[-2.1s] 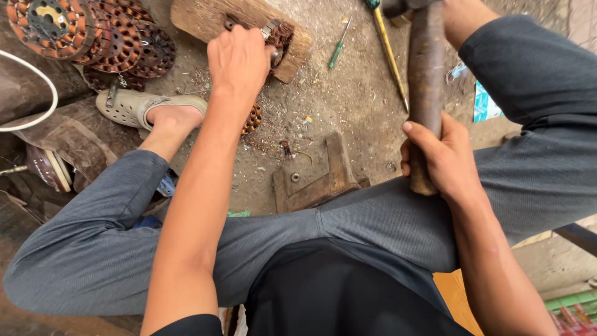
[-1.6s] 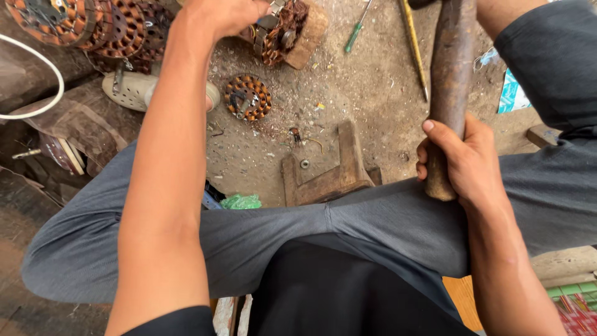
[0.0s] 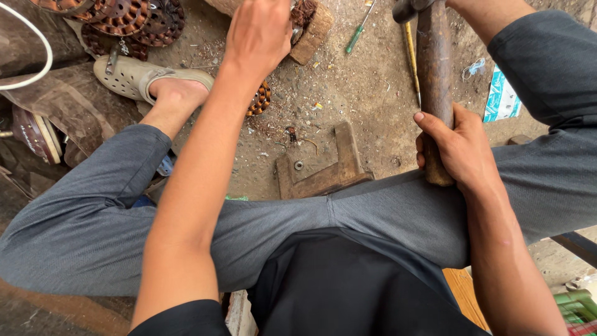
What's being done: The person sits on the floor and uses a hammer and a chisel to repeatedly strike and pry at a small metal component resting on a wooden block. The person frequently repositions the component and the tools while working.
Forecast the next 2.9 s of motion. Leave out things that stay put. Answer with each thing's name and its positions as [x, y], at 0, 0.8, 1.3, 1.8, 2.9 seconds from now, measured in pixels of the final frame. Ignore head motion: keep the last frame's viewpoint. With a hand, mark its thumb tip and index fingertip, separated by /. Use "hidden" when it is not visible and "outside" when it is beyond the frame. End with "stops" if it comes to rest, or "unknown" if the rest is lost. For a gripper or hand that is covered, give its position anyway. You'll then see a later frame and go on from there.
ball-peen hammer with wooden handle: [434, 79] [408, 66] [404, 70] [409, 71] [367, 52]
blue-handled flat chisel: hidden hidden [260, 9] [242, 10] [281, 4]
motor stator with shaft and cut copper windings: [300, 19] [278, 14] stops
right hand: [417, 115]/[423, 122] [401, 118]/[415, 123] [396, 121]/[411, 126] [399, 119]/[413, 125] [377, 109]/[390, 107]

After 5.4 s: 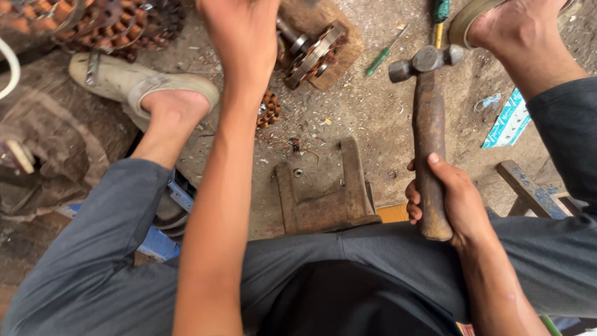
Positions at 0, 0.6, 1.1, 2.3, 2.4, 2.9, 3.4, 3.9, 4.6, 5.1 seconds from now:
ball-peen hammer with wooden handle: [429, 131] [432, 114] [434, 111] [436, 113] [436, 116] [436, 124] [436, 128] stops
blue-handled flat chisel: hidden [294, 43] [294, 6] [281, 35] [282, 32] [255, 9] [266, 8] [295, 15] [287, 18] [316, 1]
motor stator with shaft and cut copper windings: [314, 54] [314, 54] [314, 54] [314, 54] [314, 54] [314, 54] [314, 54] [320, 42] [320, 27] [320, 27]
left hand: outside [302, 42]/[293, 30] [307, 7]/outside [294, 22]/[278, 22] [294, 23]/[281, 22] outside outside [303, 28]/[298, 10] [302, 6]/[293, 1] [317, 17]/outside
right hand: [434, 154]/[411, 170] [436, 135]/[411, 147] [438, 131]/[411, 145] [439, 131]/[411, 144] [440, 132]/[413, 144] [437, 136]/[408, 147] [438, 137]/[408, 149] [437, 138]/[406, 150] [436, 139]/[407, 150] [424, 148]/[411, 154]

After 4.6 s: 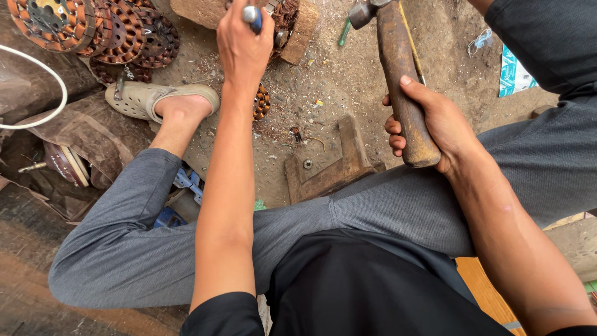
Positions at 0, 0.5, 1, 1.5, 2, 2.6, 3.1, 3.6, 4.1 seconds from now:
ball-peen hammer with wooden handle: [398, 69] [400, 72] [326, 91] [345, 84] [358, 72] [338, 59] [399, 17] [371, 56] [371, 60]
blue-handled flat chisel: [255, 22] [281, 8] [288, 14] [294, 21] [300, 27] [266, 21] [237, 15] [303, 65] [340, 48]
left hand: [264, 10]/[255, 8] [286, 20]/outside [291, 46]/[261, 16] [310, 26]/[282, 2] [303, 18]/outside [301, 17]/outside outside/[252, 7] [308, 65]/[307, 72] [279, 56]/[275, 38]
right hand: [405, 78]/[387, 103] [395, 90]/[391, 106] [356, 139]/[368, 115] [374, 136]/[389, 110] [370, 128]/[392, 109] [364, 115]/[380, 96] [387, 43]/[397, 59] [359, 64]/[373, 55] [346, 47]/[341, 37]

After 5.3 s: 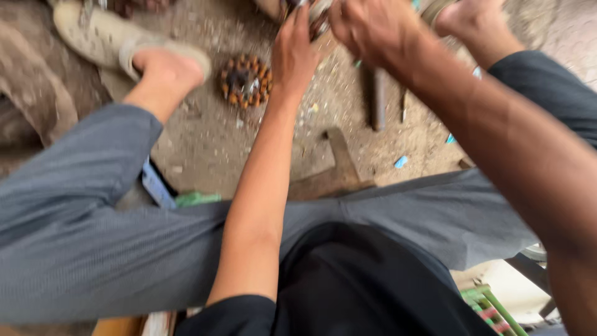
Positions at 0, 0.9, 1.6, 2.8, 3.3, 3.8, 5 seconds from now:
blue-handled flat chisel: hidden [397, 104] [419, 92] [413, 96] [407, 109] [402, 115] [339, 48]
motor stator with shaft and cut copper windings: [312, 14] [328, 24] [436, 95] [400, 78] [337, 38] [309, 37] [321, 37]
left hand: [312, 43]/[305, 3] [275, 45]/[270, 15] [319, 72]/[319, 52] [332, 73]/[324, 49] [294, 42]/[291, 24] [279, 44]/[272, 28] [315, 47]/[315, 32]
right hand: [360, 28]/[348, 15] [407, 113]/[403, 94] [427, 98]/[422, 79] [422, 101]/[416, 86] [416, 114]/[412, 97] [410, 121]/[406, 105] [346, 53]/[338, 59]

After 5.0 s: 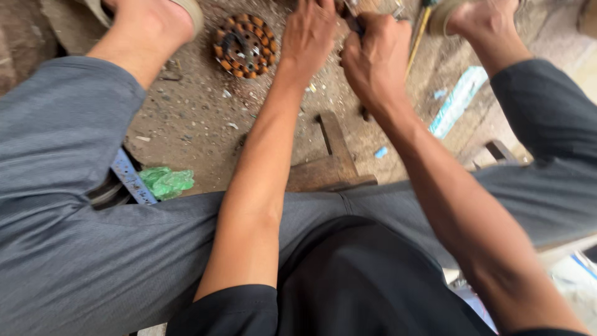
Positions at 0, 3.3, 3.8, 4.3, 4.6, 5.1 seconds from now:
ball-peen hammer with wooden handle: hidden [345, 84] [346, 89] [407, 90] [439, 69] [394, 53]
blue-handled flat chisel: [357, 24] [276, 32] [269, 17] outside outside hidden
motor stator with shaft and cut copper windings: [341, 7] hidden hidden hidden outside outside
left hand: [319, 15]/outside [299, 17]/[302, 8] [296, 19]/[288, 25] outside outside outside
right hand: [364, 32]/[353, 36] [342, 85]/[358, 85] [342, 80]/[358, 91] [404, 102]/[406, 90] [415, 106]/[442, 72] [399, 102]/[425, 67]

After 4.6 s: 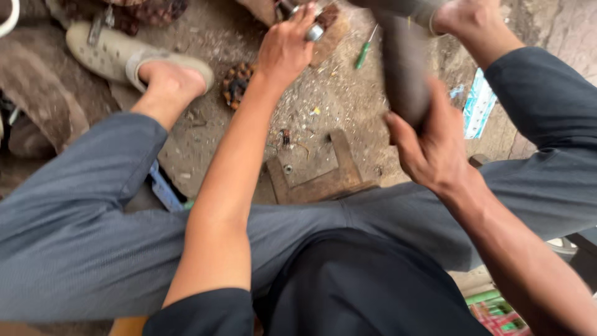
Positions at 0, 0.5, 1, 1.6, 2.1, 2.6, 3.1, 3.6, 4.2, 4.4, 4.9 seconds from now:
ball-peen hammer with wooden handle: [407, 70] [367, 67] [379, 72] [371, 75] [376, 75] [366, 78] [428, 103] [419, 110] [408, 116] [405, 117] [401, 116]
blue-handled flat chisel: [314, 33] hidden hidden hidden hidden hidden [307, 43] [279, 12] [272, 4] [268, 3] [265, 7]
motor stator with shaft and cut copper windings: [319, 19] [319, 19] [319, 19] [319, 19] [319, 19] [319, 19] [319, 19] [304, 24] [303, 30] stops
left hand: [309, 34]/outside [321, 24]/outside [318, 37]/[328, 4] [306, 32]/[318, 4] [315, 32]/[320, 5] [308, 30]/outside [311, 52]/[290, 4] [272, 42]/[273, 19] [286, 9]/[275, 11] outside/[273, 11] outside/[254, 14]
right hand: [384, 107]/[403, 71] [379, 107]/[395, 71] [393, 115]/[405, 84] [393, 111]/[400, 77] [393, 117]/[400, 80] [382, 108]/[395, 75] [413, 126]/[420, 128] [406, 124]/[407, 129] [393, 129]/[397, 136] [392, 134]/[395, 139] [389, 136]/[391, 139]

